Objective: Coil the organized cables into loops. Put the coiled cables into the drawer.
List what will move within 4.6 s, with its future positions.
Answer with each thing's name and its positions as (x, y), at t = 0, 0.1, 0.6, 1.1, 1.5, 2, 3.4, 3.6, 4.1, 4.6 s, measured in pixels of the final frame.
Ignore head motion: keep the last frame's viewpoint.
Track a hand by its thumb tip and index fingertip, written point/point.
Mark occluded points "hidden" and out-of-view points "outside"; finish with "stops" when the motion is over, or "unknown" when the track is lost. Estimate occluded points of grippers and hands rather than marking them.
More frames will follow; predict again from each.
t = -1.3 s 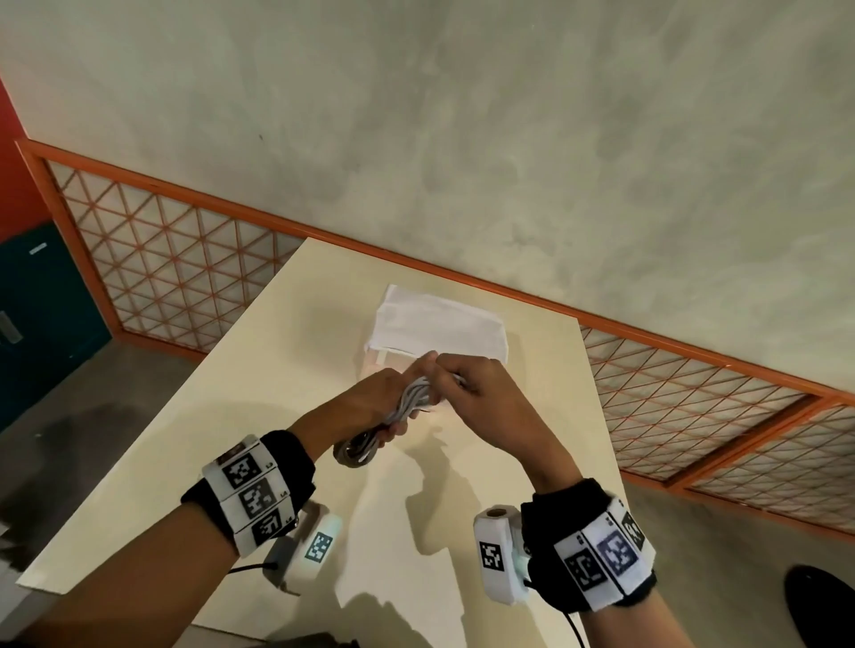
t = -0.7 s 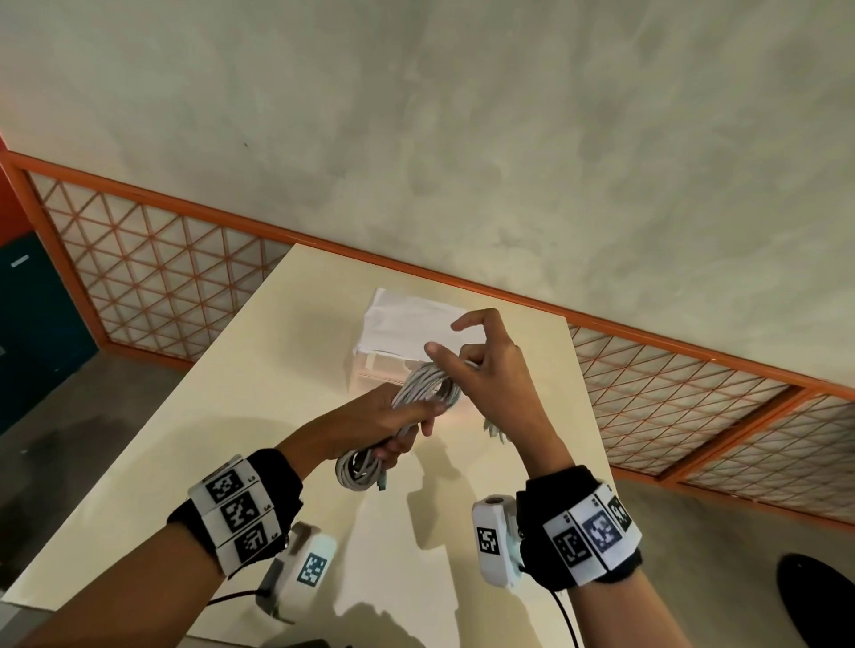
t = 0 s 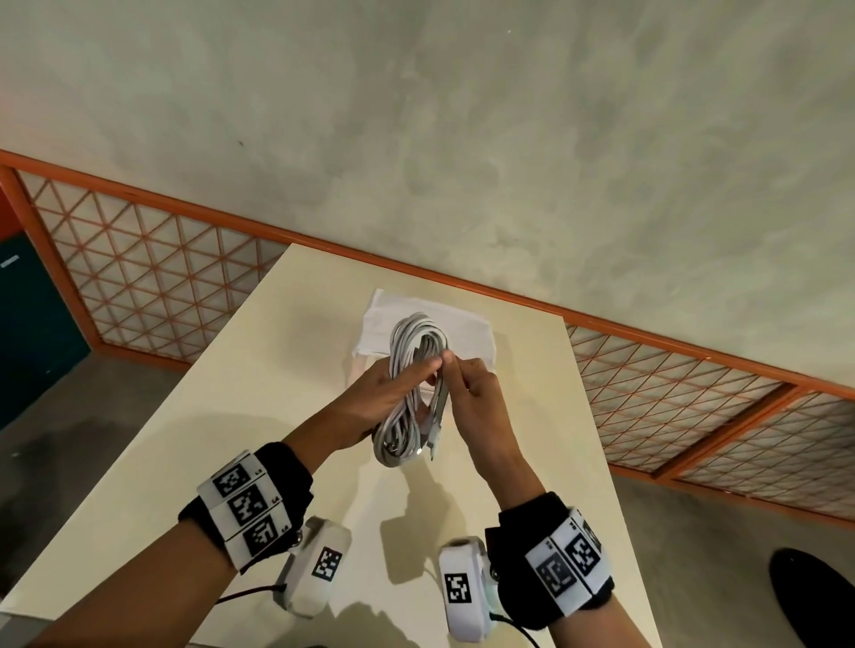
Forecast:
coiled grey cable: (410, 390) (407, 394) (409, 394) (408, 376) (416, 373) (425, 393) (468, 469) (476, 466) (501, 472) (472, 420)
translucent plastic drawer: (407, 393) (407, 393) (407, 393) (407, 393) (407, 393) (407, 393) (407, 393) (407, 393) (415, 394) (410, 413)
left hand: (443, 357)/(450, 382) (440, 364)/(450, 386) (438, 385)/(453, 382) (441, 361)/(443, 380) (451, 358)/(448, 365) (449, 348)/(454, 333) (454, 375)/(446, 408) (450, 383)/(464, 409) (410, 382)/(421, 399) (411, 421)/(424, 436)
right hand: (444, 350)/(428, 379) (439, 353)/(431, 387) (428, 359)/(428, 379) (385, 399)/(385, 387) (394, 408)/(384, 395) (407, 429)/(417, 428) (445, 494)/(444, 485) (453, 479)/(470, 493) (483, 472)/(487, 492) (457, 423)/(462, 435)

